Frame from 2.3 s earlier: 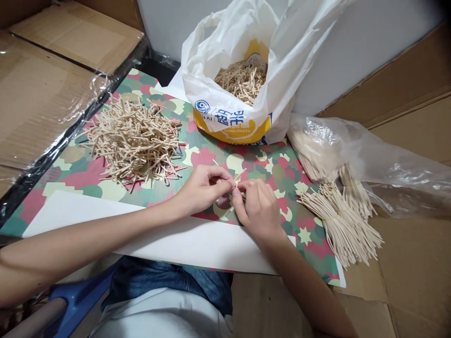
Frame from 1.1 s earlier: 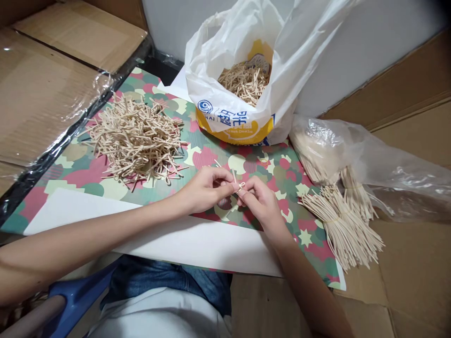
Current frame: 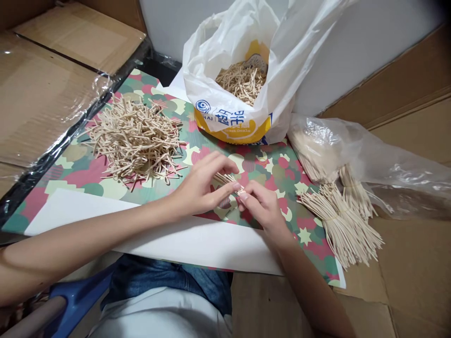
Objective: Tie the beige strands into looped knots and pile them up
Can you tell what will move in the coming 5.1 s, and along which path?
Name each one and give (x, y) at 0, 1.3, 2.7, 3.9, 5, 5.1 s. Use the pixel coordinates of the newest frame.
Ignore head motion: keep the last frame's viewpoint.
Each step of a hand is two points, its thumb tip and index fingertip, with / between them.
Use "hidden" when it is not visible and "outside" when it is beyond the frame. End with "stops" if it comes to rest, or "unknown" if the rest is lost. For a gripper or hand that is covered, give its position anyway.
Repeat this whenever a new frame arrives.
beige strand: (240, 190) (233, 200) (237, 205) (238, 201) (233, 198) (234, 202)
left hand: (239, 188)/(237, 180) (223, 195)/(225, 199) (234, 198)/(226, 203) (236, 196)/(233, 199) (235, 196)/(229, 203) (233, 205)/(225, 211)
right hand: (241, 194)/(244, 206) (236, 204)/(243, 215) (244, 205)/(250, 217) (242, 204)/(243, 211) (242, 194)/(236, 202) (246, 190)/(237, 204)

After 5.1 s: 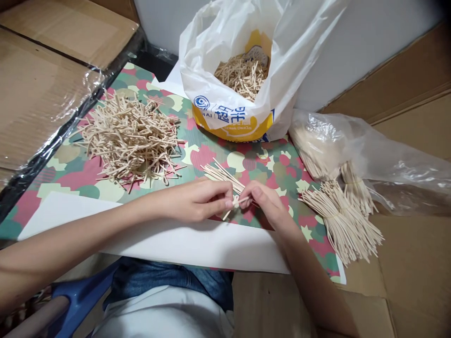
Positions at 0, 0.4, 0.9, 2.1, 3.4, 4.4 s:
beige strand: (235, 202) (236, 211) (243, 211) (238, 196) (236, 198) (235, 204)
left hand: (235, 206)/(226, 211) (237, 218)/(230, 218) (245, 213)/(226, 224) (233, 200)/(228, 198) (232, 203)/(223, 209) (231, 195)/(232, 198)
right hand: (248, 190)/(239, 204) (232, 208)/(238, 221) (242, 209)/(250, 225) (244, 198)/(240, 210) (242, 201)/(244, 211) (243, 203)/(243, 208)

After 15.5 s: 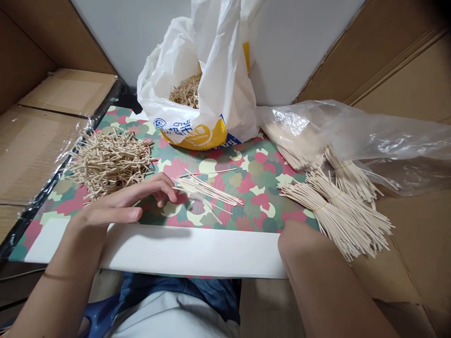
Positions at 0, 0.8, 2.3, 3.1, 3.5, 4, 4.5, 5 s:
beige strand: hidden hidden (140, 246) (136, 238) (141, 238) (139, 243) (150, 243) (148, 248)
left hand: (145, 215)/(176, 205) outside/(113, 232) (126, 254)/(140, 247) (119, 242)/(136, 243) (133, 235)/(143, 239) (118, 239)/(128, 237) (131, 248)/(141, 251) (132, 254)/(137, 262)

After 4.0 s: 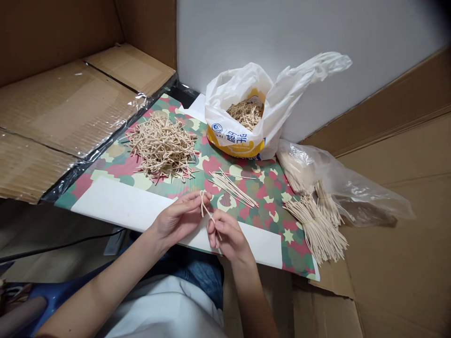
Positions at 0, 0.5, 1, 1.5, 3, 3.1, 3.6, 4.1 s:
beige strand: (207, 210) (216, 212) (216, 215) (216, 219) (219, 226) (219, 225) (218, 227) (221, 224)
left hand: (204, 202)/(203, 203) (214, 210)/(213, 215) (214, 214)/(213, 221) (209, 212)/(207, 218) (219, 222)/(217, 225) (219, 225)/(217, 227) (218, 230)/(216, 234) (222, 228)/(221, 232)
right hand: (214, 222)/(210, 231) (223, 211)/(220, 219) (221, 217)/(217, 222) (225, 224)/(225, 231) (220, 229)/(222, 234) (220, 230)/(222, 238) (220, 229)/(225, 236) (219, 227)/(225, 230)

